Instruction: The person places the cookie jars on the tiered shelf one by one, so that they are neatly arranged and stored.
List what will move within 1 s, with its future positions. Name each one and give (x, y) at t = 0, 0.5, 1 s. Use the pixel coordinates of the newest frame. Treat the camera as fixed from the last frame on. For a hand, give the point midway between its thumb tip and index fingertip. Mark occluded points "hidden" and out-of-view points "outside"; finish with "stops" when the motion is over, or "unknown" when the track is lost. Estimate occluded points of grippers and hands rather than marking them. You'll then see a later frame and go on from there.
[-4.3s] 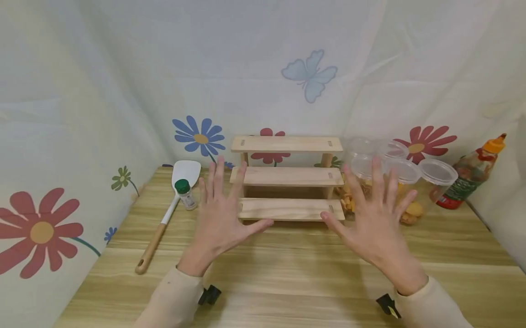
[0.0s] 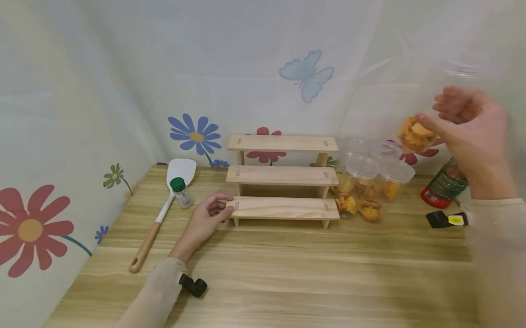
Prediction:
tall clear cookie jar: (440, 103) (348, 89) (286, 100)
right hand: (418, 108) (332, 92) (274, 102)

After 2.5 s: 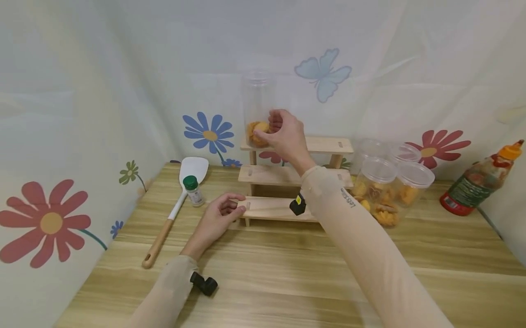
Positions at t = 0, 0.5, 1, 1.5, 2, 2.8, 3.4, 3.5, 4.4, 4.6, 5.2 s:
tall clear cookie jar: (399, 194) (399, 194) (399, 194) (399, 194) (399, 194) (402, 195) (401, 194) (401, 194) (440, 164) (455, 142) (391, 106)
right hand: (257, 124) (264, 123) (312, 120) (391, 141) (410, 172) (394, 188) (390, 194) (389, 195) (422, 162) (432, 144) (373, 110)

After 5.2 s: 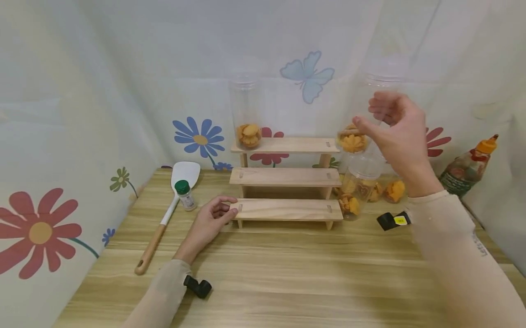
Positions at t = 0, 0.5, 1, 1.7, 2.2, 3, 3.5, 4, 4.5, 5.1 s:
tall clear cookie jar: (369, 107) (315, 110) (291, 116) (286, 115) stops
right hand: (355, 110) (305, 108) (285, 115) (282, 118) (282, 121) (323, 119) (362, 138) (362, 165) (351, 175) (346, 186)

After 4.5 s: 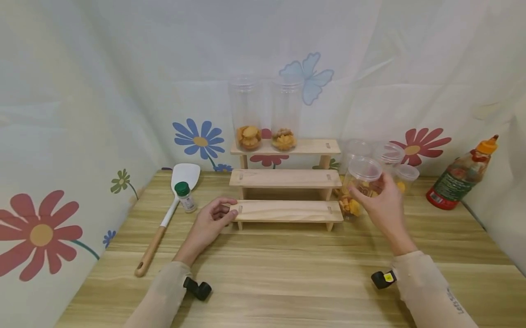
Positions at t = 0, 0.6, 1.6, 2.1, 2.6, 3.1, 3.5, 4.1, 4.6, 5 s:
tall clear cookie jar: (357, 189) (358, 189) (368, 180) (375, 167) (364, 142) (335, 119) (328, 118) (325, 114) stops
right hand: (351, 176) (346, 187) (355, 179) (363, 169) (352, 142) (325, 118) (318, 118) (316, 118) (316, 121) (326, 121)

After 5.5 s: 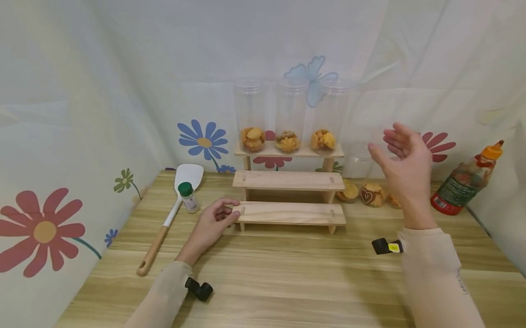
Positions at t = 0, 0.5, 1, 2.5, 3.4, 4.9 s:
small clear cookie jar: (396, 198) (396, 198) (396, 198) (403, 188) (414, 180) (371, 160)
right hand: (373, 134) (407, 142) (431, 146) (398, 182) (405, 176) (360, 155)

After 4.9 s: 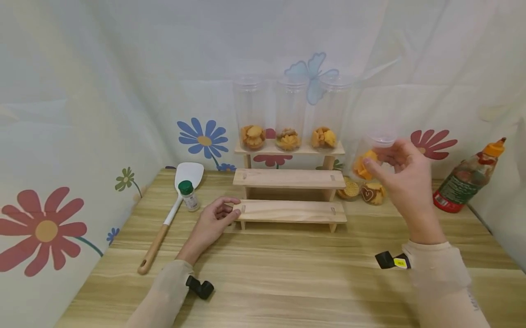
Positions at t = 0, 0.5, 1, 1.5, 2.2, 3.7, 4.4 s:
small clear cookie jar: (372, 158) (324, 158) (276, 153) (254, 155) (249, 159) stops
right hand: (361, 153) (316, 156) (270, 151) (248, 153) (243, 156) (294, 141) (369, 136)

